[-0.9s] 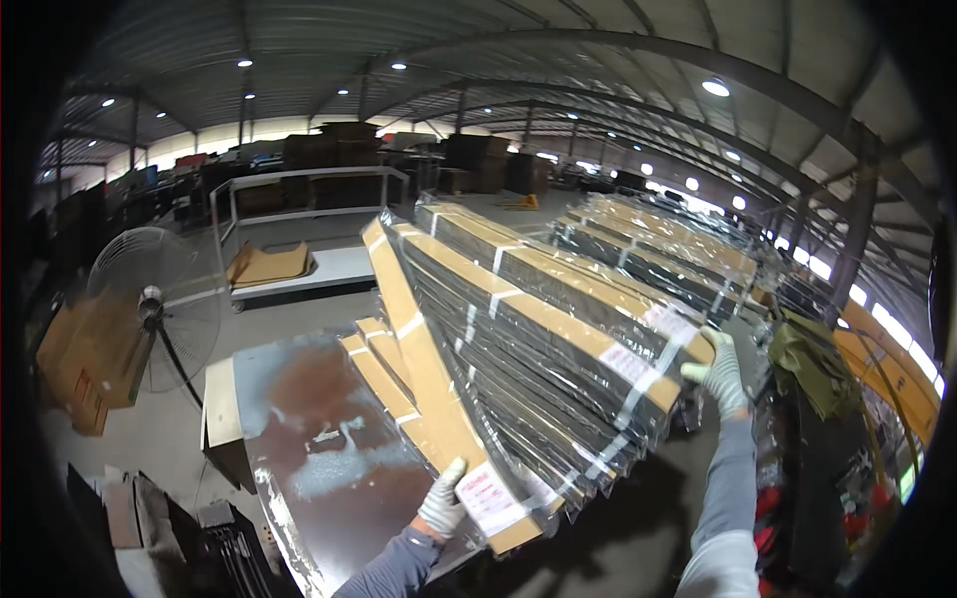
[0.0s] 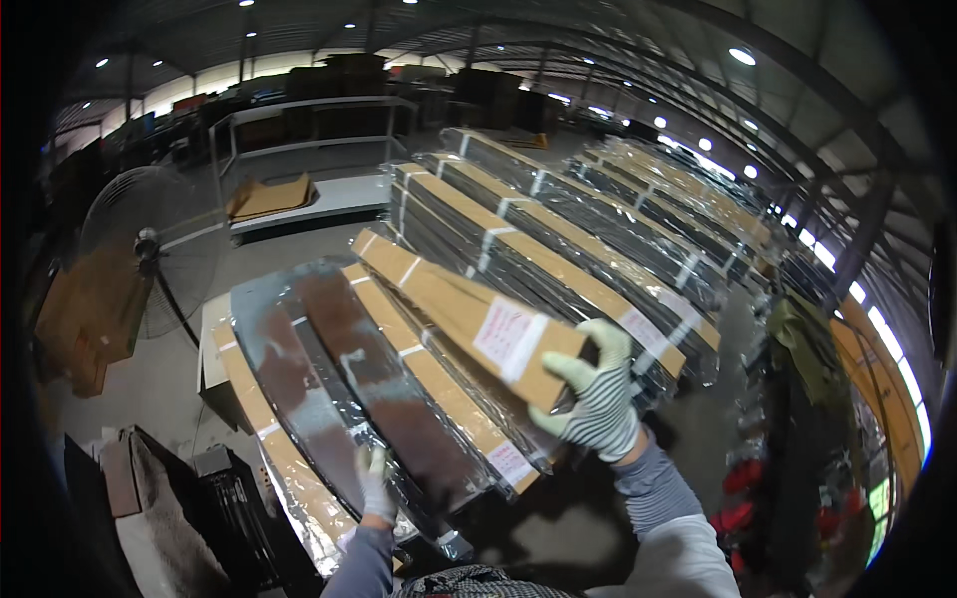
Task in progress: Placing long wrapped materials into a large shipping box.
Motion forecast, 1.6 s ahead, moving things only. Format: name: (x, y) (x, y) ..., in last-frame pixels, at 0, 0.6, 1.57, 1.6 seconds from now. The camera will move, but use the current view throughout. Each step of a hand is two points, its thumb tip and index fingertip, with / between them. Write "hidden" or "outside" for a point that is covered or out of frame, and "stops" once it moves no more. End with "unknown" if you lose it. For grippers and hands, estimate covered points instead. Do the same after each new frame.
long wrapped cardboard-faced bundle: (461, 314) (635, 248) hidden hidden
long wrapped black bundle: (353, 422) (383, 385) (340, 422) (346, 421)
left hand: (379, 450)/(372, 440) (600, 278)/(575, 240) (361, 548)/(346, 558) (368, 551)/(355, 563)
right hand: (544, 405)/(555, 356) (774, 402)/(804, 371) (420, 512)/(427, 464) (417, 517)/(423, 469)

